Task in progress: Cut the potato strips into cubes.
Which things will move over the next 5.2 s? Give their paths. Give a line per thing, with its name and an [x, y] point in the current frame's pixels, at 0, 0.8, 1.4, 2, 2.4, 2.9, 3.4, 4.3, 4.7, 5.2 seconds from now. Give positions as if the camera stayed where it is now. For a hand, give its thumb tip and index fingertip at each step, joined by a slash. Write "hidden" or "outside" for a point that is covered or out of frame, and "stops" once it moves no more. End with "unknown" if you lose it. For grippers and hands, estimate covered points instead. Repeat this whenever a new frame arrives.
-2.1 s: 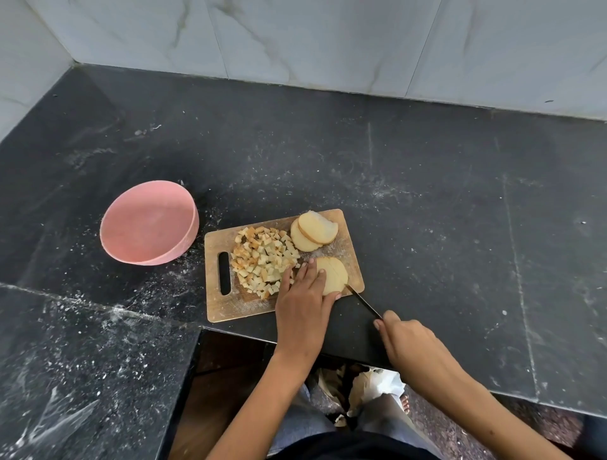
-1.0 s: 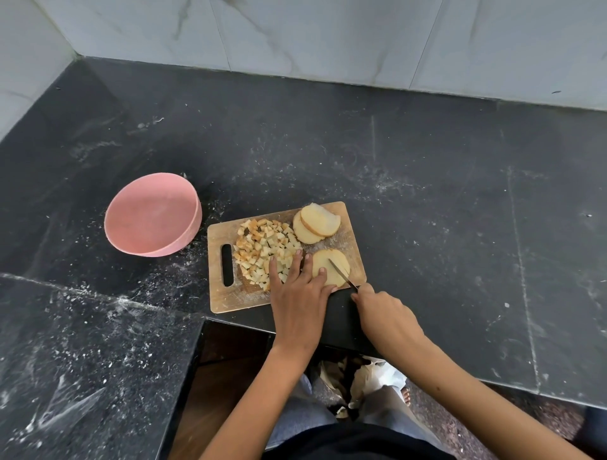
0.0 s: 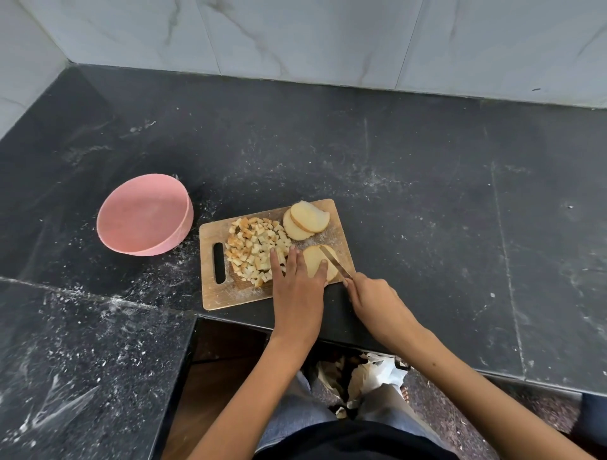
small knife with yellow handle: [341, 269] [361, 295] [333, 267] [329, 266] [348, 289] [359, 302] [350, 265] [324, 264] [326, 268] [347, 297]
left hand: [322, 271]/[322, 246] [323, 269]/[323, 244] [320, 284]/[310, 272] [314, 281]/[310, 273] [315, 281]/[311, 272] [312, 279]/[309, 268] [321, 284]/[308, 260] [317, 280]/[310, 272] stops
right hand: [345, 276]/[350, 289] [367, 305]/[379, 317] [339, 273]/[343, 282] [344, 282]/[340, 279] [358, 300]/[363, 305] [363, 313]/[377, 327] [351, 273]/[357, 282] [329, 270]/[335, 281] [342, 286]/[340, 281] [355, 309]/[365, 321]

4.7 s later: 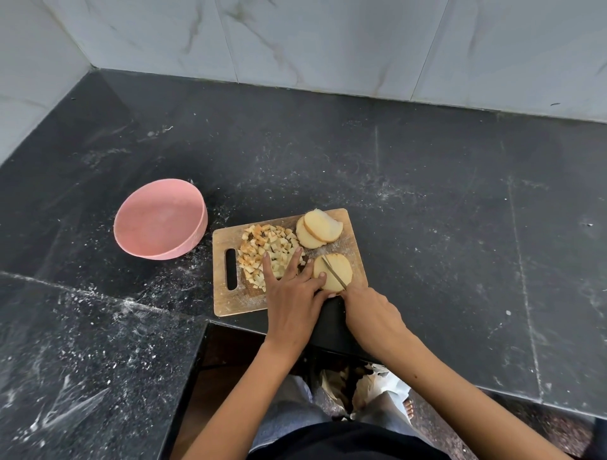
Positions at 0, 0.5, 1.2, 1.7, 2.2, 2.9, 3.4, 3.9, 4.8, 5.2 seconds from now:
small knife with yellow handle: [339, 279] [360, 309] [339, 278] [337, 279] [359, 310] [353, 290] [334, 276] [337, 286] [344, 291] [331, 281]
right hand: [354, 297]/[353, 292] [368, 322]/[378, 335] [344, 283]/[350, 296] [346, 294]/[348, 299] [365, 321]/[377, 336] [359, 298]/[369, 314] [342, 287]/[346, 297] [350, 305]/[350, 300] [350, 299]/[361, 315] [347, 298]/[344, 301]

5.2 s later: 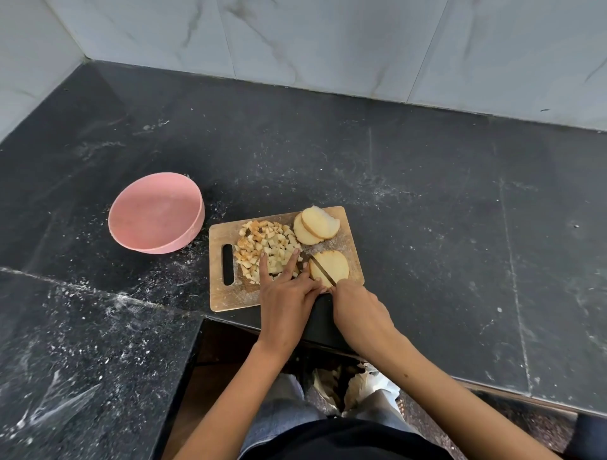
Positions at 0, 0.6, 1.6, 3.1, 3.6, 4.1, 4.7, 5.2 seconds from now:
small knife with yellow handle: [328, 277] [343, 302] [339, 281] [342, 303] [355, 299] [330, 286] [335, 292] [347, 308]
left hand: [324, 286]/[322, 288] [319, 289]/[318, 288] [318, 278]/[316, 275] [315, 276]/[316, 282] [314, 275]/[314, 282] [317, 277]/[317, 281] [315, 279]/[317, 287] [316, 279]/[316, 286]
right hand: [344, 294]/[341, 297] [357, 317]/[360, 325] [345, 290]/[354, 298] [352, 316]/[357, 326] [361, 313]/[374, 333] [335, 293]/[342, 301] [344, 300]/[350, 305] [358, 321]/[367, 330]

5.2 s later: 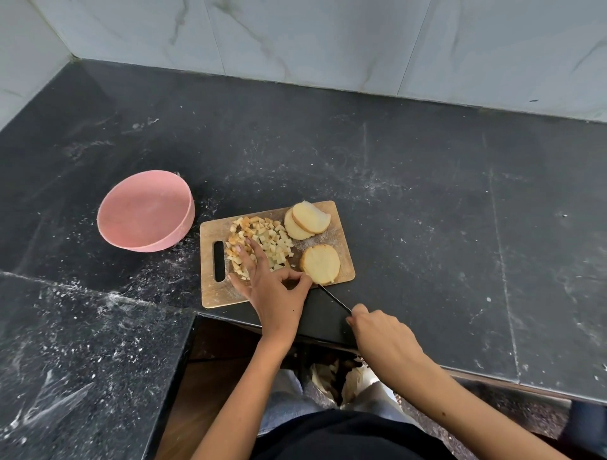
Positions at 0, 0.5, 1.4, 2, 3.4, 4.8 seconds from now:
small knife with yellow handle: [339, 302] [378, 286] [366, 260] [359, 243] [350, 289] [355, 281]
left hand: [308, 273]/[307, 280] [306, 277]/[315, 235] [327, 271]/[330, 238] [333, 266]/[328, 240] [329, 276]/[327, 260] [331, 271]/[326, 254]
right hand: [349, 314]/[358, 322] [381, 300]/[392, 319] [362, 276]/[370, 282] [359, 256]/[356, 262] [353, 306]/[361, 321] [360, 296]/[370, 314]

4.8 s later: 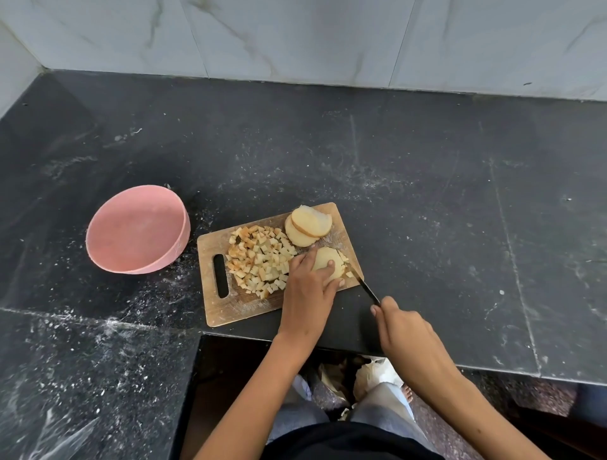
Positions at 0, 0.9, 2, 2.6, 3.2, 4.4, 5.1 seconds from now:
small knife with yellow handle: [365, 286] [348, 279] [338, 270] [344, 283] [351, 291] [359, 290] [335, 268]
left hand: [338, 277]/[331, 259] [334, 281]/[330, 270] [330, 286]/[326, 273] stops
right hand: [372, 303]/[383, 320] [356, 292]/[361, 296] [343, 280]/[350, 292] [353, 295]/[358, 302] [359, 304]/[369, 319] [365, 303]/[379, 317] [342, 278]/[347, 288]

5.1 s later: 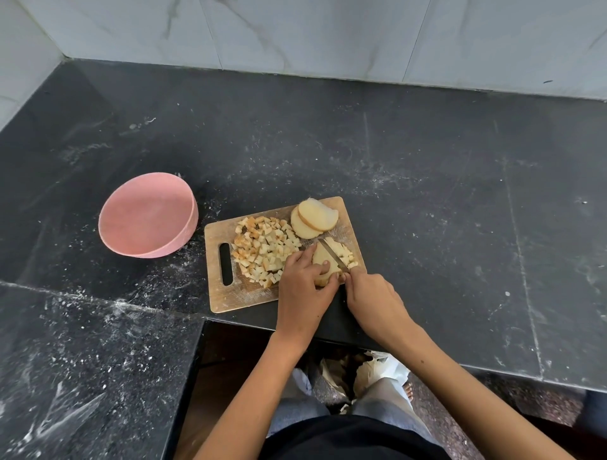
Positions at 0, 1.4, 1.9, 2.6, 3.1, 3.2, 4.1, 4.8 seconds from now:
small knife with yellow handle: [339, 261] [334, 260] [333, 262] [343, 274] [357, 290] [350, 280] [331, 265] [331, 266]
right hand: [345, 271]/[350, 281] [343, 272]/[346, 279] [347, 277]/[347, 280] [352, 289]/[359, 296] [364, 303]/[374, 317] [358, 296]/[370, 309] [340, 277]/[351, 280] [344, 283]/[348, 282]

